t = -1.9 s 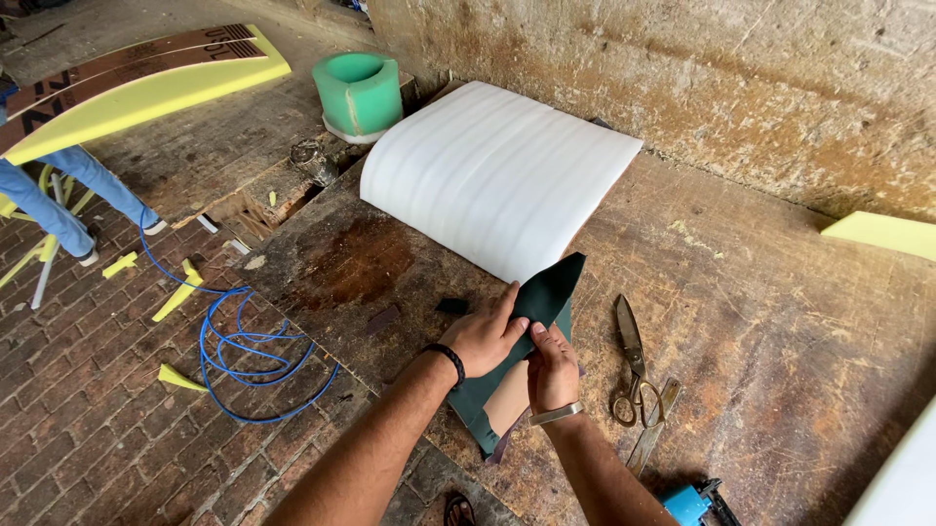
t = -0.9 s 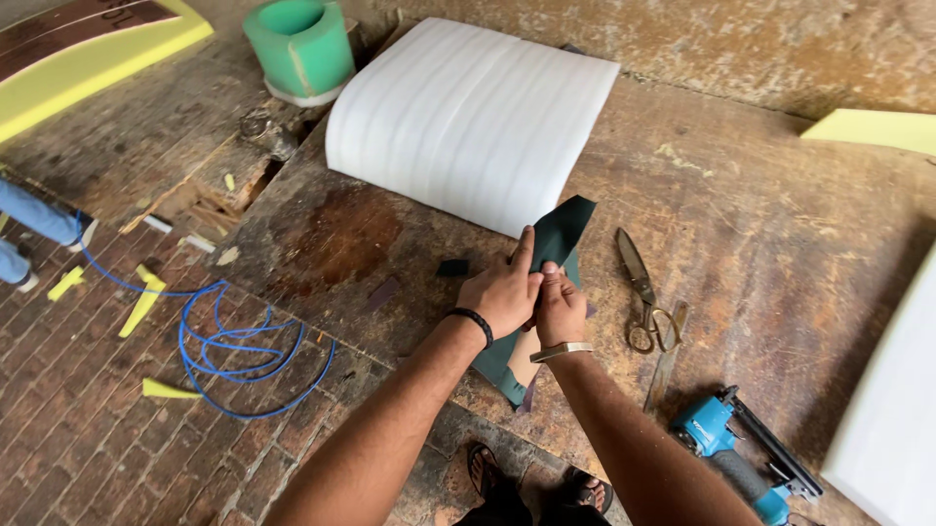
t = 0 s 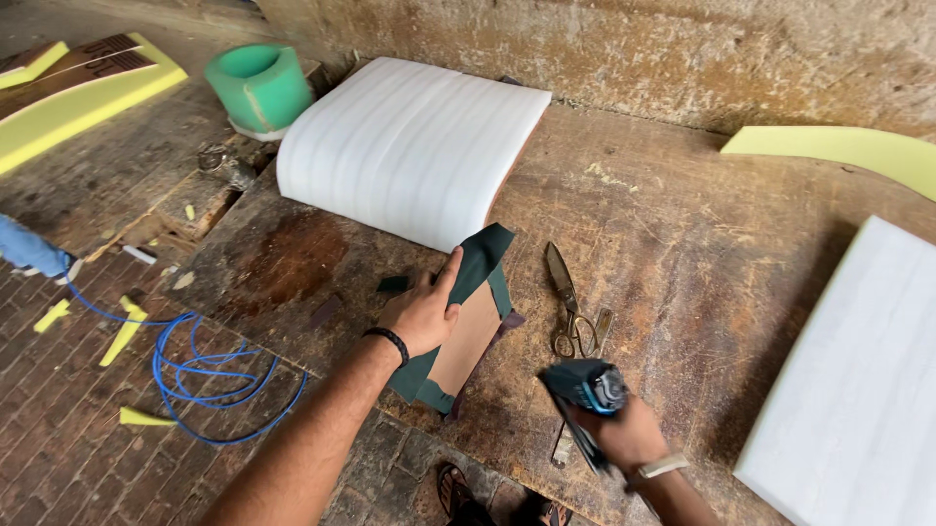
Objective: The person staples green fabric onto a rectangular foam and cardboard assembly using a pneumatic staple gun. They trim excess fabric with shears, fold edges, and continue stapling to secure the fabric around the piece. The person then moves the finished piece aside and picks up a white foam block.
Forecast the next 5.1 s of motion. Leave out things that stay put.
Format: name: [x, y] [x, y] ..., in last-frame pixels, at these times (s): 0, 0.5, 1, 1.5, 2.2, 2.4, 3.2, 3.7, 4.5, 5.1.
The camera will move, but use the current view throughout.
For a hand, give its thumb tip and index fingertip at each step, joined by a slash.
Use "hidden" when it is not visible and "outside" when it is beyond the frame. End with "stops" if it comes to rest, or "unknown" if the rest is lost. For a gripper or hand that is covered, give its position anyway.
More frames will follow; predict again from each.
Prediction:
green fabric-covered foam and cardboard panel: [456, 324] [458, 325] [460, 324] [456, 338] [459, 349] [456, 351] [442, 345] [449, 348] [448, 354] [428, 353]
blue pneumatic staple gun: [588, 406] [523, 328] [526, 366] [520, 407] [520, 407] [520, 407] [520, 407] [527, 403] [522, 312] [520, 330]
left hand: [452, 308]/[453, 248] [456, 325]/[463, 250] [496, 285]/[484, 234] [499, 265]/[518, 270] [514, 290]/[516, 297] [514, 292]/[510, 299] [489, 270]/[471, 270] [484, 282]/[466, 259] [470, 289]/[461, 262] [465, 285]/[465, 264]
right hand: [578, 418]/[601, 408] [511, 347]/[524, 340] [507, 379]/[518, 348] [509, 277]/[536, 256] [531, 293]/[526, 308] [530, 302]/[524, 316] [491, 270]/[480, 280] [522, 441]/[535, 399] [515, 328]/[518, 330] [515, 353]/[519, 341]

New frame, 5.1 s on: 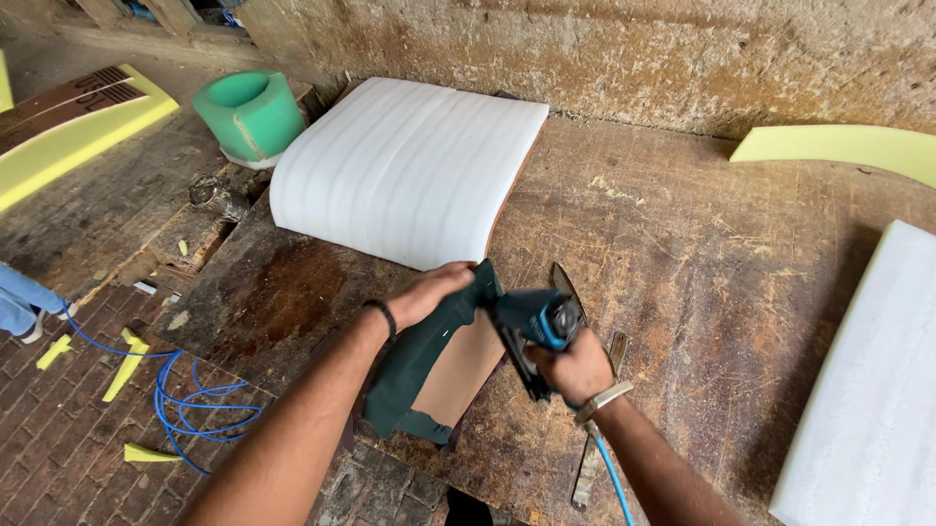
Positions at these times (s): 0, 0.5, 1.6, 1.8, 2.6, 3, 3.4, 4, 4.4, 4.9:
green fabric-covered foam and cardboard panel: [439, 358] [446, 358] [438, 359] [438, 353] [413, 352] [406, 350] [414, 337] [431, 333] [427, 349] [428, 336]
blue pneumatic staple gun: [534, 329] [521, 337] [502, 342] [513, 362] [420, 452] [420, 452] [420, 452] [420, 452] [508, 410] [375, 451]
left hand: [474, 285]/[472, 264] [458, 311]/[457, 254] [429, 367]/[440, 275] [433, 359]/[427, 282] [386, 386]/[376, 341] [373, 371]/[368, 351] [352, 363]/[351, 346] [390, 371]/[371, 329] [398, 376]/[364, 330] [398, 376]/[364, 327]
right hand: [530, 354]/[532, 342] [529, 363]/[529, 352] [508, 367]/[520, 361] [507, 386]/[519, 363] [401, 374]/[365, 376] [405, 378]/[404, 373] [366, 351]/[371, 371] [414, 389]/[417, 385] [535, 420]/[546, 379] [450, 428]/[461, 409]

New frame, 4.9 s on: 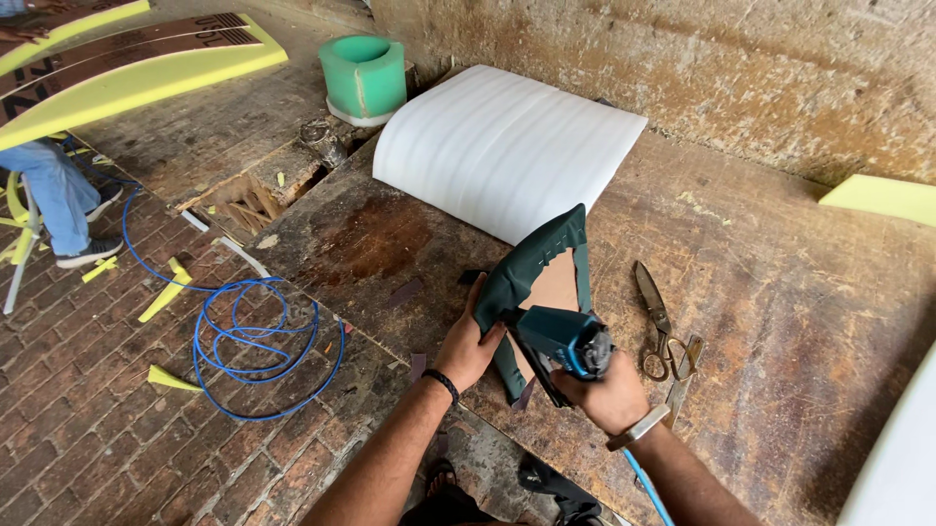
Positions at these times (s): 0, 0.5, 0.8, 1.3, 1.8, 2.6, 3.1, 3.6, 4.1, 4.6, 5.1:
green fabric-covered foam and cardboard panel: [538, 292] [537, 293] [542, 295] [548, 297] [545, 304] [547, 303] [548, 304] [584, 314] [595, 325] [582, 354] [520, 311]
blue pneumatic staple gun: [560, 346] [543, 354] [562, 346] [578, 338] [602, 313] [583, 336] [586, 349] [643, 395] stops
left hand: [502, 325]/[477, 272] [495, 332]/[479, 270] [504, 332]/[493, 271] [530, 274]/[535, 241] [529, 304]/[548, 242] [526, 260]/[543, 248] [533, 271]/[533, 247] [595, 345]/[583, 285] [609, 359]/[595, 290] [529, 303]/[515, 288] [496, 261]/[500, 235]
right hand: [556, 378]/[563, 366] [544, 382]/[567, 388] [561, 377]/[571, 375] [578, 376]/[588, 373] [598, 347]/[612, 341] [581, 370]/[590, 363] [587, 378]/[604, 386] [601, 310]/[661, 275] [623, 267]/[650, 265] [621, 344]/[614, 330] [560, 400]/[536, 352]

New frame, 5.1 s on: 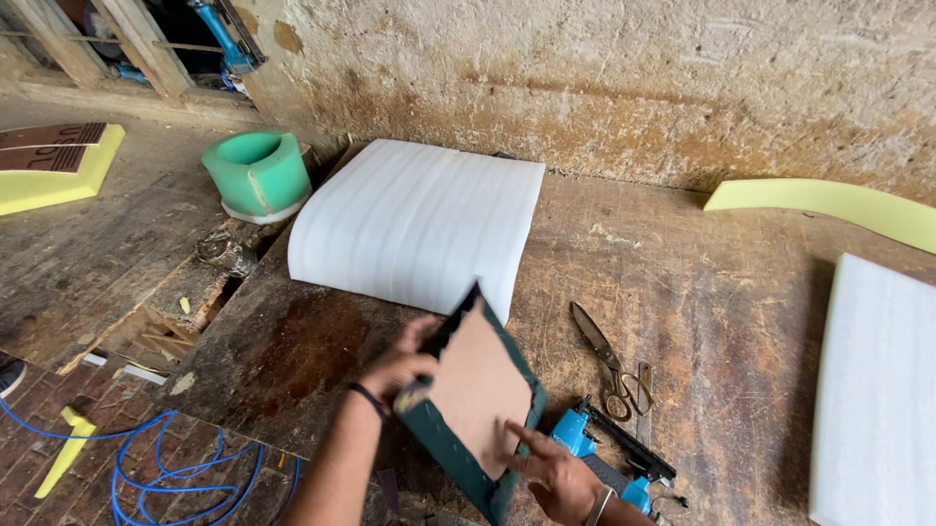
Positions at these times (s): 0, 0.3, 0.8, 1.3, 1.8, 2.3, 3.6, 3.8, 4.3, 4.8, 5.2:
green fabric-covered foam and cardboard panel: [471, 397] [520, 417] [540, 428] [516, 412] [489, 406] [500, 416] [510, 423] [517, 421] [556, 449] [523, 442] [510, 433]
blue pneumatic staple gun: [608, 456] [608, 456] [608, 456] [608, 456] [608, 456] [605, 452] [574, 430] [596, 444] [622, 484] stops
left hand: [435, 357]/[433, 322] [531, 394]/[524, 344] [554, 334]/[580, 331] [502, 358]/[513, 368] [478, 383]/[475, 352] [490, 406]/[468, 352] [500, 427]/[480, 357] [524, 431]/[490, 356] [580, 349]/[602, 356] [574, 342]/[579, 359] [554, 338]/[564, 344]
right hand: [532, 476]/[497, 434] [566, 354]/[575, 331] [578, 366]/[592, 371] [514, 391]/[520, 425] [496, 389]/[494, 416] [553, 455]/[567, 438] [567, 453]/[582, 444] [586, 465]/[594, 431] [612, 387]/[607, 378] [576, 356]/[579, 370] [568, 347]/[564, 363]

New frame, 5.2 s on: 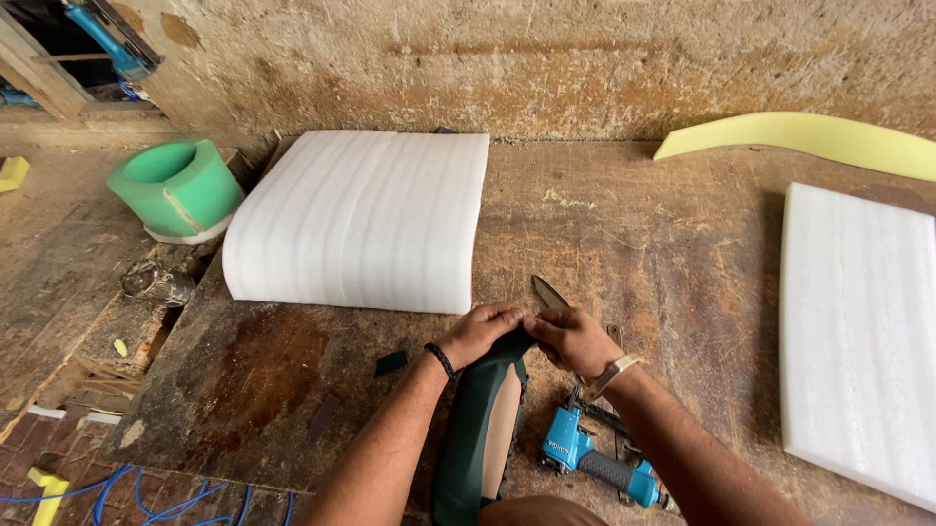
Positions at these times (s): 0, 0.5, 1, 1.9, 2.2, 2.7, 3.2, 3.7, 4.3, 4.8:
blue pneumatic staple gun: [597, 454] [597, 454] [593, 432] [565, 345] [577, 399] [594, 443] [594, 443] [594, 443] [594, 443] [579, 425]
left hand: [515, 314]/[527, 318] [502, 329]/[489, 329] [490, 333]/[471, 322] [495, 347]/[478, 324] [498, 375]/[472, 331] [474, 358]/[482, 341] [487, 364]/[474, 323] [497, 367]/[474, 323] [486, 346]/[469, 311] [493, 365]/[481, 300]
right hand: [529, 323]/[528, 339] [505, 323]/[501, 341] [577, 483]/[578, 423] [551, 362]/[555, 359] [559, 426]/[563, 390] [493, 369]/[494, 391] [501, 348]/[490, 368] [523, 348]/[499, 353] [503, 356]/[484, 354] [548, 471]/[570, 416]

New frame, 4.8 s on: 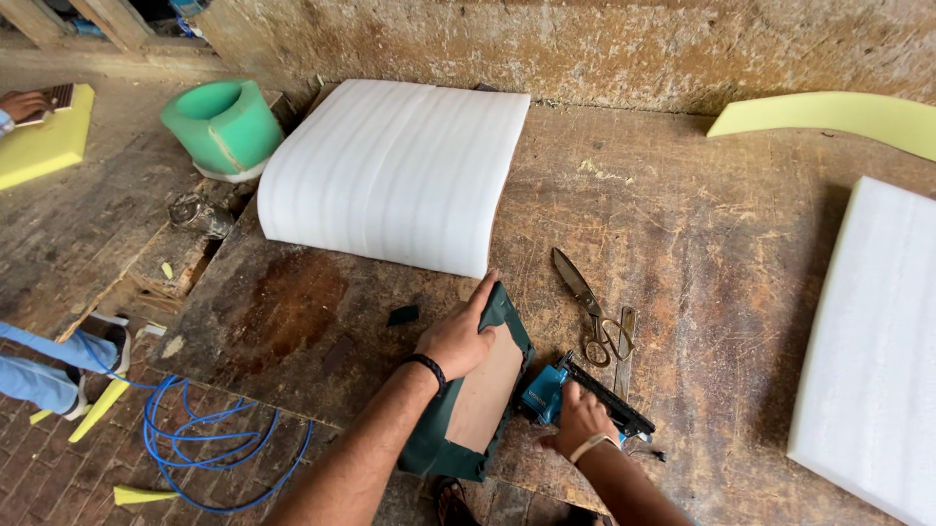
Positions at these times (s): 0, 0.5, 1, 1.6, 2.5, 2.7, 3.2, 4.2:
blue pneumatic staple gun: [576, 402] [570, 339] [551, 343] [542, 399] [552, 372] [553, 382] [551, 395] [556, 366]
left hand: [496, 332]/[493, 268] [495, 337]/[497, 272] [480, 357]/[486, 275] [481, 362]/[470, 306] [478, 389]/[480, 304] [484, 413]/[482, 307] [480, 417]/[481, 313] [480, 419]/[483, 316]
right hand: [541, 440]/[572, 391] [562, 364]/[569, 343] [549, 367]/[559, 356] [540, 423]/[558, 410] [553, 398]/[555, 371] [548, 409]/[553, 383] [550, 421]/[552, 389] [560, 388]/[576, 379]

